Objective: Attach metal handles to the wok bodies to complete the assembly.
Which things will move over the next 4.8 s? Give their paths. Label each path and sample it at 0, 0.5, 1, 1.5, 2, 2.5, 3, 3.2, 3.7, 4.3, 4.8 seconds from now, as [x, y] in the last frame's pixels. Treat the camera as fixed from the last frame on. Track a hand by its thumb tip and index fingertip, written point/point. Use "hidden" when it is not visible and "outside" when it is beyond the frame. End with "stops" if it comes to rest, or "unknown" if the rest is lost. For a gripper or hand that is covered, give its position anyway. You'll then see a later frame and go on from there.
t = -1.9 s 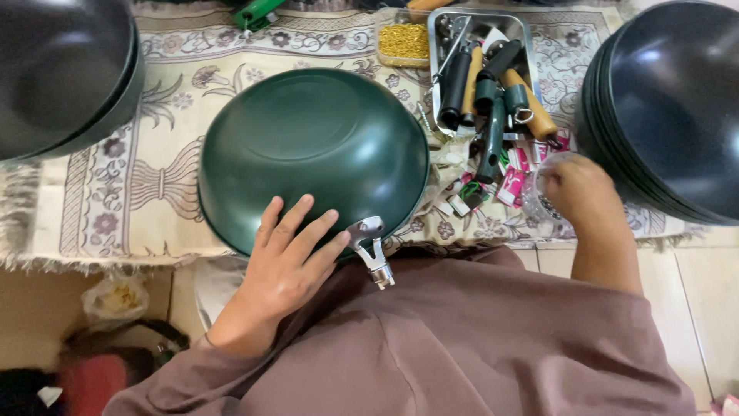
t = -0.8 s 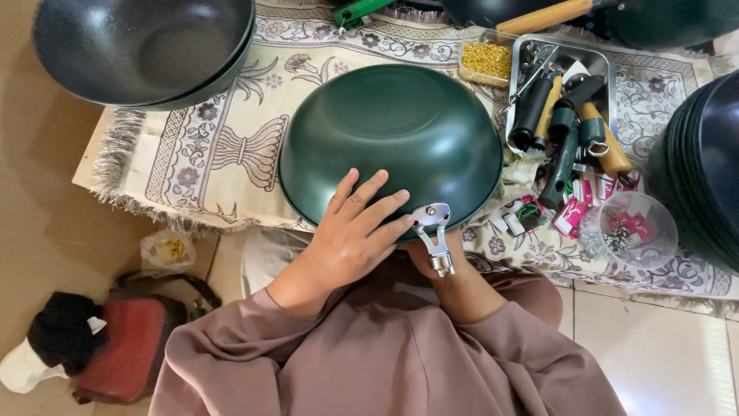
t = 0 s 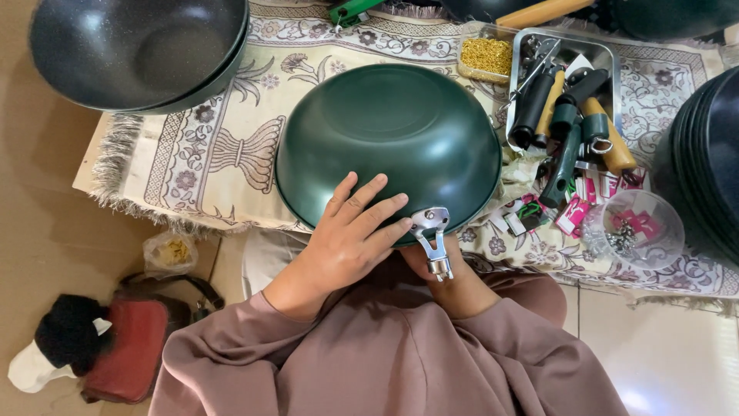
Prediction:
silver metal handle bracket: [433, 238] [433, 239] [434, 241] [433, 243] [432, 247] [432, 248] [432, 248] [429, 248] [432, 250] [427, 250] [422, 253]
left hand: [399, 227]/[408, 222] [400, 227]/[409, 224] [402, 229]/[410, 226] [398, 231]/[409, 226] [398, 233]/[416, 225] [398, 233]/[414, 224] [399, 237]/[414, 224] [394, 242]/[411, 224] [397, 242]/[411, 230] [394, 238]/[411, 227] [394, 236]/[408, 228]
right hand: [450, 268]/[452, 260] [453, 277]/[452, 266] [454, 278]/[450, 264] [450, 276]/[443, 262] [449, 275]/[440, 257] [452, 279]/[438, 259] [455, 285]/[438, 264] [457, 288]/[438, 266] [437, 244]/[410, 218] [442, 248]/[409, 221] [430, 246]/[413, 244]

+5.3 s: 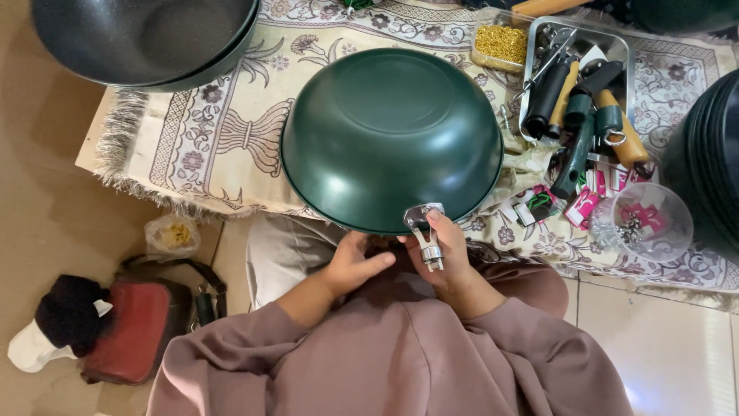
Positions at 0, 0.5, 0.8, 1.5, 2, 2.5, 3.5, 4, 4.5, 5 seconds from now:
dark green wok body: [393, 141] [394, 138] [394, 139] [397, 140] [394, 137] [400, 136] [367, 138] [364, 140] [363, 140] [369, 139]
silver metal handle bracket: [426, 232] [433, 231] [433, 233] [432, 234] [423, 231] [423, 231] [389, 229] [389, 232] [387, 233] [394, 231]
left hand: [401, 258]/[399, 228] [418, 217]/[413, 206] [415, 222]/[414, 244] [419, 230]/[415, 212] [409, 219]/[405, 198] [411, 228]/[410, 207] [372, 225]/[364, 185] [371, 228]/[361, 188] [370, 228]/[360, 189] [377, 227]/[370, 197]
right hand: [424, 207]/[419, 219] [434, 215]/[428, 224] [418, 240]/[418, 246] [447, 220]/[430, 241] [442, 214]/[419, 238] [452, 233]/[455, 237] [610, 215]/[586, 207] [611, 218]/[598, 199] [601, 217]/[601, 208] [619, 213]/[614, 204]

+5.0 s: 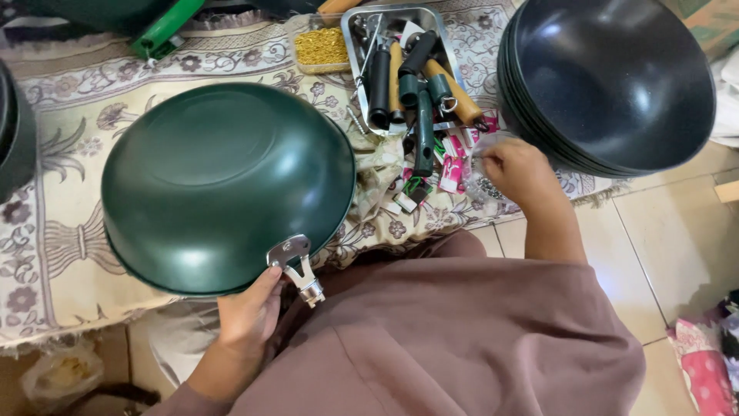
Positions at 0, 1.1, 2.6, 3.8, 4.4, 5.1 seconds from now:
dark green wok body: [227, 188] [243, 182] [256, 171] [258, 177] stops
silver metal handle bracket: [296, 266] [320, 261] [334, 250] [347, 240] stops
small silver nut: hidden [294, 246] hidden [327, 238] [321, 240] [321, 242]
left hand: [276, 270]/[257, 243] [306, 247]/[294, 221] [314, 235]/[314, 217] [336, 237]/[329, 218] [332, 240]/[323, 221] [326, 239]/[319, 218]
right hand: [487, 161]/[481, 154] [292, 258]/[295, 256] [290, 263]/[288, 252] [336, 237]/[334, 241] [324, 243]/[325, 247] [326, 241]/[331, 248]

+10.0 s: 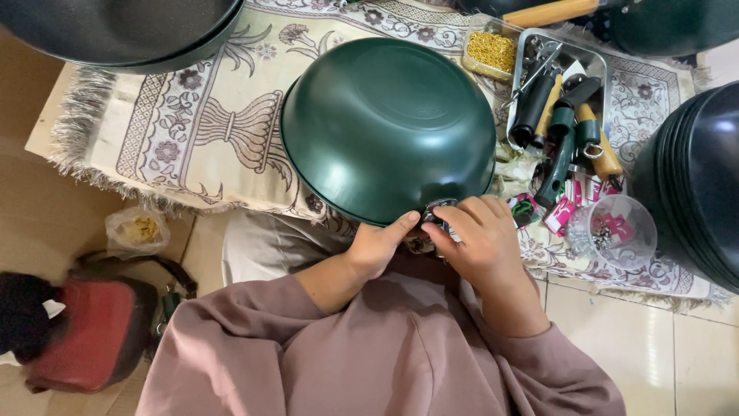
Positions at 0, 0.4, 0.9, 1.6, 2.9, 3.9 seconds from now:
silver metal handle bracket: [440, 226] [438, 227] [438, 228] [437, 228] [430, 227] [408, 225]
small silver nut: [428, 215] [428, 215] [428, 215] hidden hidden [393, 216]
left hand: [418, 215]/[412, 199] [419, 211]/[409, 196] [420, 213]/[409, 198] [417, 216]/[406, 199] [415, 205]/[410, 196] [380, 200]/[380, 192]
right hand: [429, 222]/[437, 216] [434, 218]/[431, 221] [426, 219]/[434, 219] [429, 219]/[435, 222] [416, 217]/[416, 222] [437, 216]/[429, 212]

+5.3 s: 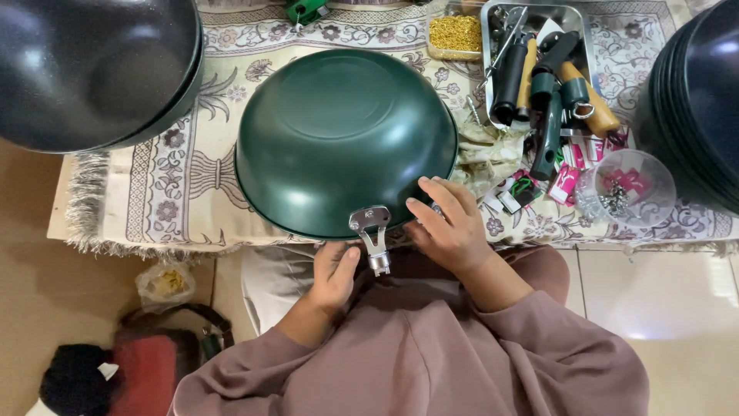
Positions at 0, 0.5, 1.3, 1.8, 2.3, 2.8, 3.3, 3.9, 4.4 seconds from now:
dark green wok body: [346, 144] [352, 147] [353, 146] [351, 139] [347, 140] [335, 137] [324, 148] stops
silver metal handle bracket: [373, 235] [371, 236] [377, 242] [375, 238] [372, 237] [365, 235] stops
left hand: [353, 246]/[365, 241] [369, 243]/[374, 244] [372, 232]/[378, 228] [364, 229]/[374, 222] [359, 228]/[371, 222] [358, 219]/[365, 219] [357, 225]/[361, 220] stops
right hand: [403, 210]/[408, 202] [409, 219]/[410, 203] [615, 187]/[609, 176] [612, 198]/[582, 184] [596, 202]/[575, 194] [588, 183]/[587, 182] [416, 240]/[417, 234] [388, 220]/[385, 209] [403, 221]/[397, 206]

